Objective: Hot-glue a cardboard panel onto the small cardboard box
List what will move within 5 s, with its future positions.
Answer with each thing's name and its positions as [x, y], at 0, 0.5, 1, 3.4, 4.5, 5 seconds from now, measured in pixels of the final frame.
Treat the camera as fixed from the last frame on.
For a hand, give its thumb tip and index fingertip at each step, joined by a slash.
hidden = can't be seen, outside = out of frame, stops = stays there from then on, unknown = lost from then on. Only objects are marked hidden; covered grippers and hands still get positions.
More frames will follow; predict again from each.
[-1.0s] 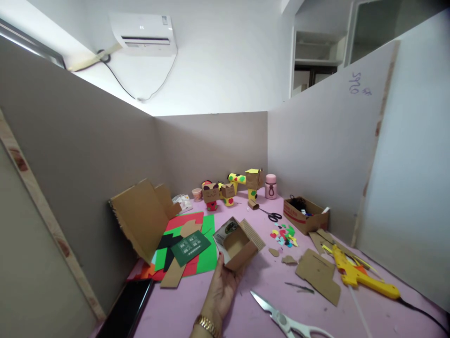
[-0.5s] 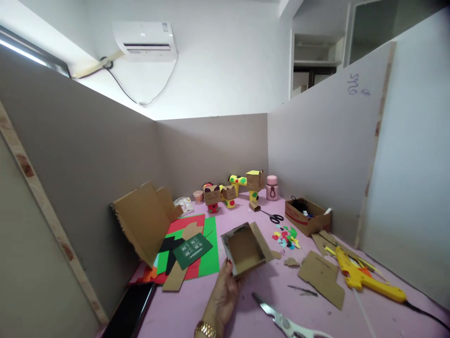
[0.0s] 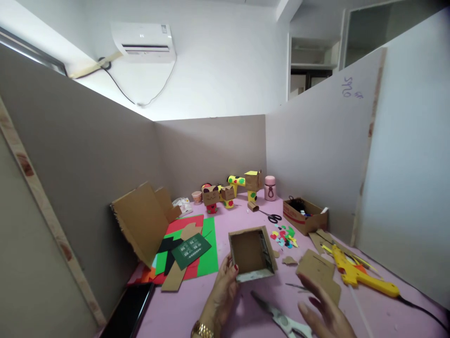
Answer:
small open cardboard box with attached panel: [252, 253] [254, 261] [250, 262] [237, 258] stops
left hand: [237, 265]/[234, 248] [234, 265]/[234, 244] [234, 258]/[231, 245] [219, 251]/[214, 245] [202, 251]/[207, 260] [218, 253]/[219, 252]

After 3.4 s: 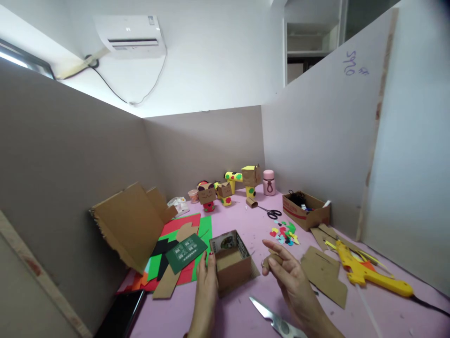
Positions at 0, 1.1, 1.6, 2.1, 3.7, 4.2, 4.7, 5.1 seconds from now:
small open cardboard box with attached panel: [232, 261] [231, 264] [230, 263] [233, 261] [239, 269] [241, 269] [240, 273] [247, 278]
left hand: [211, 255]/[207, 248] [193, 256]/[199, 265] [211, 256]/[213, 254] [213, 257]/[215, 251] [216, 261]/[217, 246] [224, 273]/[216, 239] [215, 278]/[217, 243] [221, 280]/[223, 244]
right hand: [269, 255]/[264, 241] [260, 261]/[258, 255] [253, 267]/[252, 253] [249, 270]/[246, 254] [256, 264]/[253, 265] [260, 270]/[262, 241] [275, 263]/[263, 242] [276, 248]/[267, 246]

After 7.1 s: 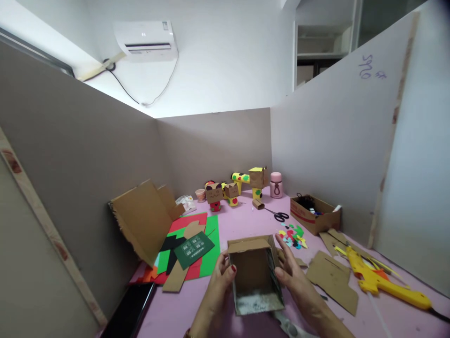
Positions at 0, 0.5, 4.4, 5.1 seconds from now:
small open cardboard box with attached panel: [254, 274] [255, 274] outside outside
right hand: [279, 266]/[276, 235] [275, 265]/[274, 236] outside outside

